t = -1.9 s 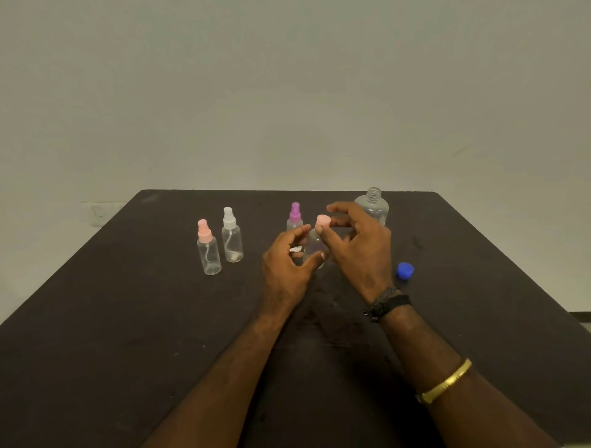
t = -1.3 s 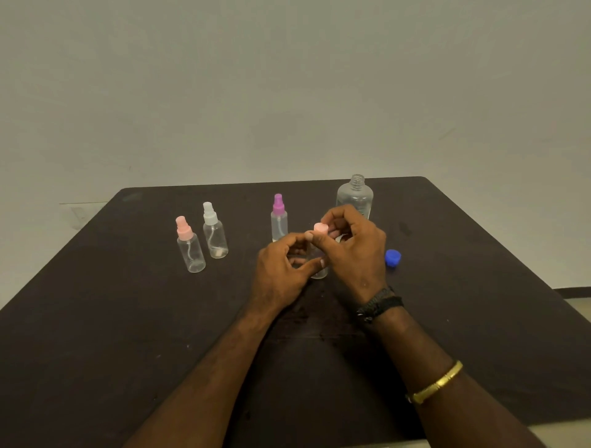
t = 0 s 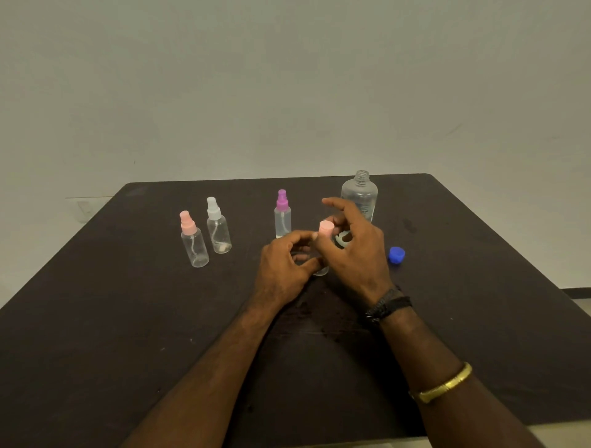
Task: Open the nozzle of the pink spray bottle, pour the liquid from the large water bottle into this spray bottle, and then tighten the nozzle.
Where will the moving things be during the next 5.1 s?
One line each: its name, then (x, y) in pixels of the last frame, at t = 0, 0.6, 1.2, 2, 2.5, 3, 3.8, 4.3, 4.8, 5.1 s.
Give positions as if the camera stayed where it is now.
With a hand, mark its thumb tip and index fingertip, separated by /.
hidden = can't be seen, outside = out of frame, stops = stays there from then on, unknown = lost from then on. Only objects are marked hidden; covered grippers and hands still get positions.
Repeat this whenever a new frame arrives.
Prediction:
small clear bottle with purple label: (319, 257) (319, 255) (312, 247) (311, 245) (313, 246) (314, 242) (318, 238) stops
pink bottle cap: (326, 227) (323, 225) (344, 221) (340, 259) stops
left hand: (325, 256)/(316, 233) (326, 255)/(317, 232) (318, 249)/(305, 227) (318, 250)/(302, 227) (320, 250)/(303, 228) (320, 246)/(305, 221) (323, 241)/(307, 213) stops
right hand: (317, 232)/(326, 200) (313, 230)/(329, 195) (344, 219)/(347, 200) (337, 231)/(347, 223) (338, 221)/(368, 199) (341, 224)/(364, 192) (367, 214)/(367, 181) (373, 208)/(370, 178) (376, 208)/(372, 175) (379, 207)/(373, 172)

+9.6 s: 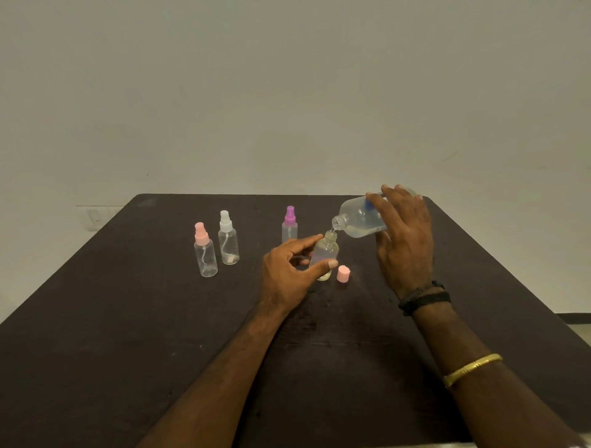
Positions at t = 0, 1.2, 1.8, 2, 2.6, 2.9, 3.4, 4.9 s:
small clear bottle with purple label: (326, 257) (316, 251) (316, 253) (315, 252) (314, 253) (314, 254) (311, 255) (313, 259)
pink bottle cap: (344, 273) (344, 273) (344, 273) (344, 273) (342, 268) (334, 223) (317, 231) (322, 236)
large clear water bottle: (368, 214) (356, 225) (357, 232) (354, 226) stops
left hand: (331, 258)/(316, 233) (322, 252)/(308, 231) (323, 254)/(308, 233) (322, 253)/(308, 232) (321, 254)/(306, 232) (320, 255)/(305, 235) (320, 252)/(305, 233) (322, 258)/(308, 237)
right hand: (386, 226)/(377, 193) (343, 237)/(366, 209) (339, 243)/(373, 215) (355, 227)/(378, 210) (336, 265)/(337, 262) (336, 220)/(339, 213) (323, 232)/(317, 218) (314, 237)/(325, 228)

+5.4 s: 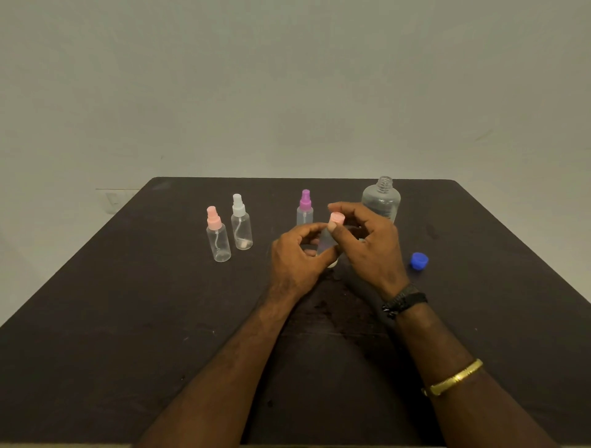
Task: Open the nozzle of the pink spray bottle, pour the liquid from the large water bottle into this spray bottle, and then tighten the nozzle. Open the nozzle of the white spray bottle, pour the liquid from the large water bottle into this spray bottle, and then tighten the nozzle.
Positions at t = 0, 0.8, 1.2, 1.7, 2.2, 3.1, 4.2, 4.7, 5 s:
small clear bottle with purple label: (328, 245) (294, 226) (281, 229) stops
pink bottle cap: (336, 219) (294, 204) (280, 207) (282, 211) hidden hidden (282, 212) stops
clear body of white spray bottle: (242, 232) (242, 232) (242, 232) (242, 232) (239, 227) (235, 219) (321, 260) stops
white spray nozzle with tube: (238, 204) (238, 204) (238, 204) (238, 204) (238, 204) (240, 198) (324, 228) (328, 229) (329, 230)
left hand: (338, 242)/(324, 221) (303, 224)/(284, 207) (292, 225)/(274, 212) (293, 229)/(271, 215) (238, 209)/(233, 203) (222, 214)/(214, 205) (329, 249)/(322, 237) (331, 252)/(324, 234) (330, 254)/(323, 237)
right hand: (334, 222)/(333, 207) (327, 225)/(333, 208) (317, 234)/(319, 225) (314, 239)/(316, 229) (271, 212)/(271, 202) (240, 194)/(239, 183) (313, 232)/(322, 214) (322, 235)/(323, 208) (320, 237)/(332, 208)

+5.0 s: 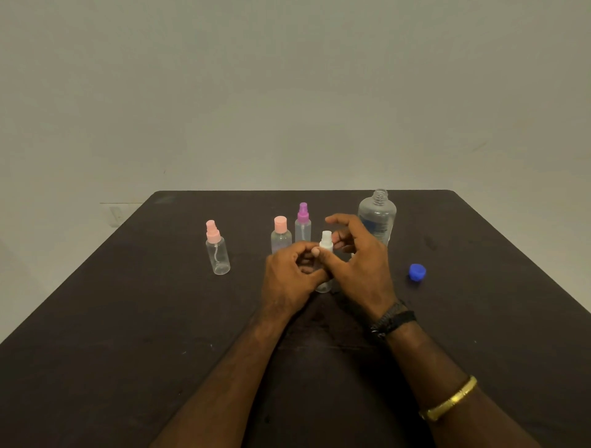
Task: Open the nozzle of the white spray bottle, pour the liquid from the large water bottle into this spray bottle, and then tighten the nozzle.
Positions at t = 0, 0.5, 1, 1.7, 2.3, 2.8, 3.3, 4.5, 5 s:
large clear water bottle: (376, 221) (376, 221) (376, 221) (376, 221) (376, 221) (376, 221) (376, 221) (373, 230) (366, 228)
clear body of white spray bottle: (323, 272) (322, 270) (323, 270) (323, 264) (318, 260) (321, 262) (323, 263) (329, 262) (330, 263)
white spray nozzle with tube: (326, 241) (326, 242) (327, 241) (337, 220) (359, 198) (351, 259) (346, 271) (347, 280) (347, 280)
left hand: (327, 265)/(320, 248) (327, 264)/(321, 245) (328, 265)/(322, 248) (336, 265)/(321, 240) (331, 260)/(311, 238) (331, 261)/(314, 238) (332, 263)/(315, 242) (338, 265)/(320, 243) (339, 266)/(324, 244)
right hand: (317, 249)/(328, 220) (322, 248)/(326, 215) (313, 248)/(329, 215) (337, 226)/(345, 194) (357, 205)/(369, 182) (343, 255)/(348, 255) (341, 270)/(349, 269) (352, 243)/(385, 217) (359, 244)/(378, 204)

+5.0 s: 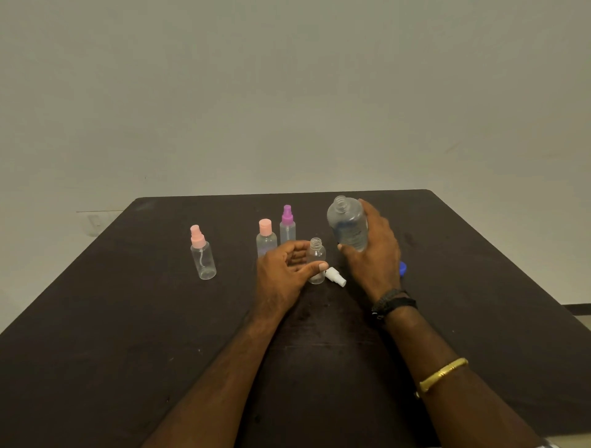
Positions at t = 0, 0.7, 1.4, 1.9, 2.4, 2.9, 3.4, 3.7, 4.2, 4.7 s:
right hand: (344, 242)/(360, 204) (370, 240)/(354, 205) (376, 235)/(358, 202) (379, 232)/(361, 200) stops

